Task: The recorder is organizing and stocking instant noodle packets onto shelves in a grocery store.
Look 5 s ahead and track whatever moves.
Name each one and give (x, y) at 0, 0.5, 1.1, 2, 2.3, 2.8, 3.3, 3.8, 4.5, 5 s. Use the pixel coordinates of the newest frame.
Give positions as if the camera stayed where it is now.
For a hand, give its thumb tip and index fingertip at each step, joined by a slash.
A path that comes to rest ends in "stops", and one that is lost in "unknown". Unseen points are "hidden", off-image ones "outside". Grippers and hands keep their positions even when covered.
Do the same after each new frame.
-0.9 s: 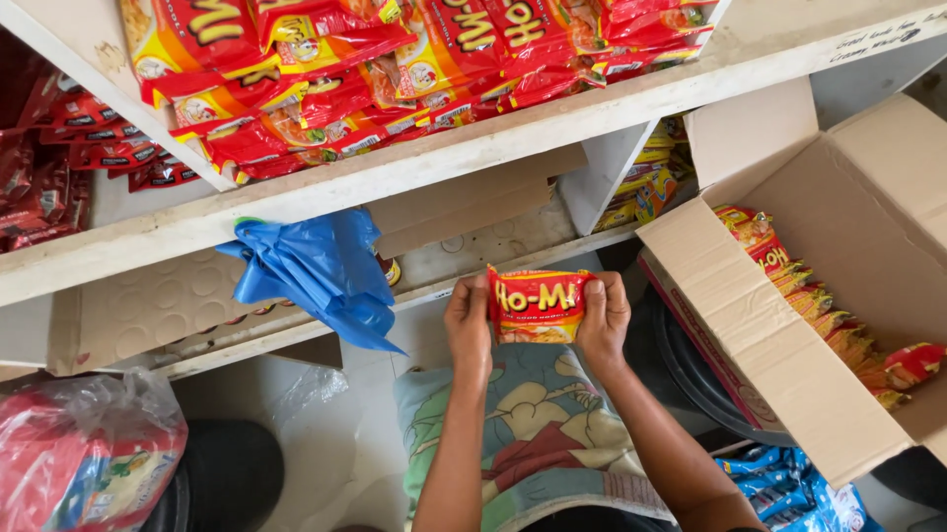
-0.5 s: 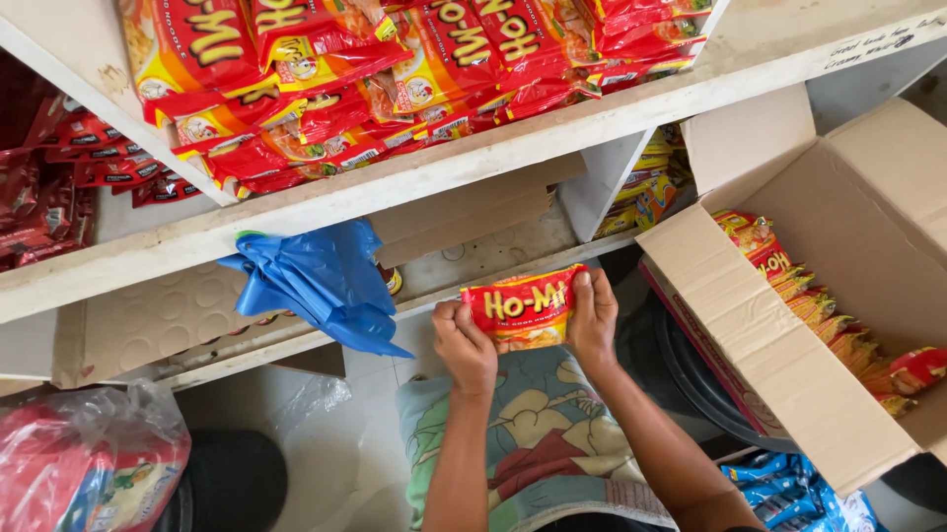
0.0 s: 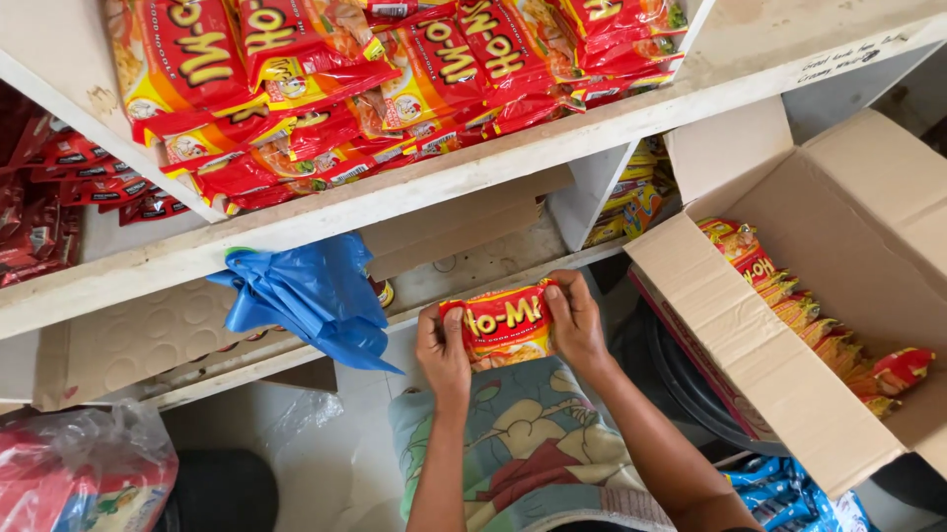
red Ho-Mi instant noodle packet: (505, 324) (520, 330) (513, 320) (512, 321) (474, 303) (501, 319) (504, 327) (505, 329) (504, 322) (510, 333)
left hand: (453, 311)/(454, 311) (462, 315)/(462, 321) (451, 320)/(453, 320) (516, 344)/(500, 314) (487, 328)/(469, 302) (446, 312)/(444, 294) (455, 308)/(458, 323) (449, 308)/(456, 324) (433, 309)/(453, 311) (445, 324)/(463, 320)
right hand: (552, 289)/(551, 288) (575, 293)/(574, 295) (566, 274)/(566, 271) (549, 284)/(552, 287) (571, 270)/(551, 258) (543, 293)/(532, 292) (550, 287)/(551, 289) (552, 277)/(551, 291) (556, 279)/(538, 286) (568, 288)/(551, 300)

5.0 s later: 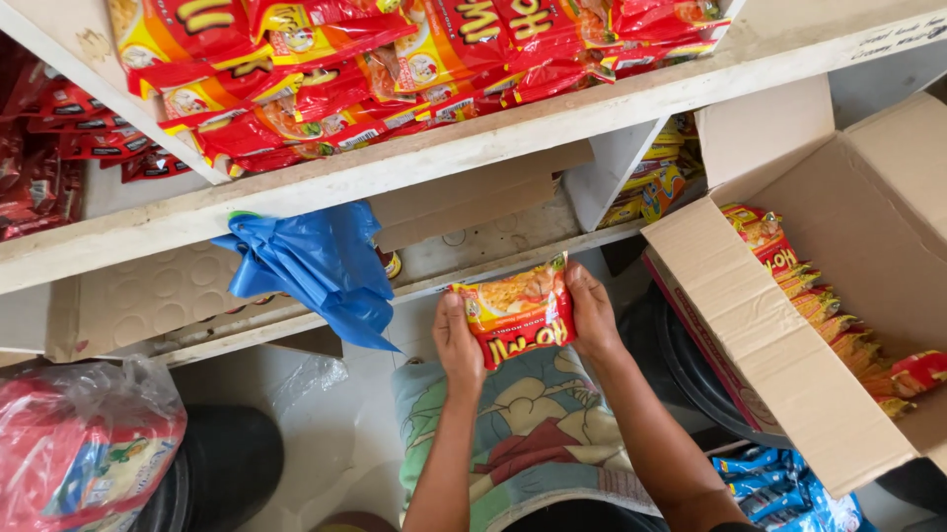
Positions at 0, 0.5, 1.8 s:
red Ho-Mi instant noodle packet: (516, 312) (522, 312) (482, 280)
left hand: (450, 301)/(469, 297) (475, 300)/(482, 304) (488, 307)/(479, 292)
right hand: (579, 269)/(561, 280) (568, 266)/(565, 282) (580, 264)/(564, 250)

